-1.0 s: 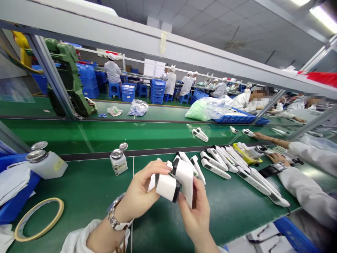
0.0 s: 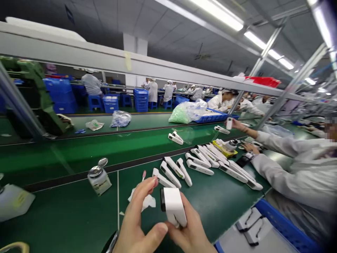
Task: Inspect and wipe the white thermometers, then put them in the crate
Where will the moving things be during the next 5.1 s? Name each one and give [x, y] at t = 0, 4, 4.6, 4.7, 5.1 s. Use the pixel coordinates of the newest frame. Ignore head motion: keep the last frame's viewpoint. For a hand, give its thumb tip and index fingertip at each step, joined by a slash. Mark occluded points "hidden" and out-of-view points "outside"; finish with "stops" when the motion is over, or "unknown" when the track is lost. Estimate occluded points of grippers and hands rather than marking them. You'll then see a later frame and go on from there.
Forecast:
white thermometer: hidden [137, 226] [138, 229] [138, 229] [138, 216]
white thermometer: [174, 206] [159, 215] [157, 220] [157, 222] [154, 214]
left hand: [159, 216]/[152, 182] [123, 189]/[161, 188] [127, 188]/[163, 190] [130, 187]/[164, 189] [133, 188]/[152, 187]
right hand: [166, 222]/[172, 191] [159, 244]/[164, 207] outside/[161, 206] outside/[162, 206] outside/[163, 211]

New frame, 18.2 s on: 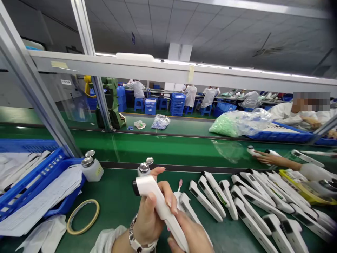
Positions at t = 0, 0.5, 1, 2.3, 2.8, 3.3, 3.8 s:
white thermometer: [161, 209] [160, 211] [169, 195] [157, 225] [155, 225] [160, 219] [136, 190]
white wiping cloth: [177, 200] [177, 200] hidden hidden hidden hidden [173, 206]
left hand: [150, 192]/[159, 172] [155, 196]/[159, 170] [189, 206]/[168, 167] outside/[180, 207] outside/[176, 221] [161, 249]/[184, 197] [116, 178]/[145, 160]
right hand: [169, 237]/[163, 207] [168, 240]/[165, 210] [176, 221]/[172, 193] unknown

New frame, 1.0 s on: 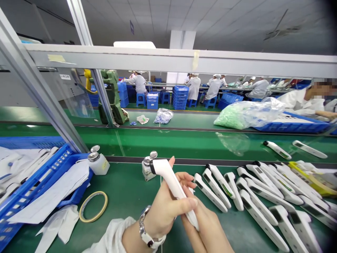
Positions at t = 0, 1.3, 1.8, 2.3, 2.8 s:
white thermometer: [174, 188] [163, 218] [161, 217] [165, 211] [141, 183]
left hand: [195, 199]/[173, 160] outside/[185, 200] outside/[182, 214] [167, 241]/[190, 190] [120, 171]/[149, 153]

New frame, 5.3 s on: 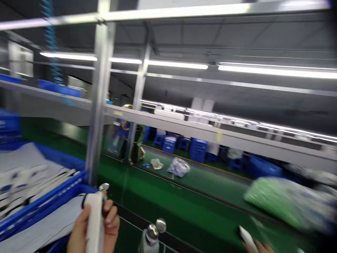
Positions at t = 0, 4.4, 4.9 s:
white thermometer: [95, 223] [108, 231] outside
left hand: [97, 206]/[100, 199] [104, 208]/[123, 198] [124, 214]/[141, 197]

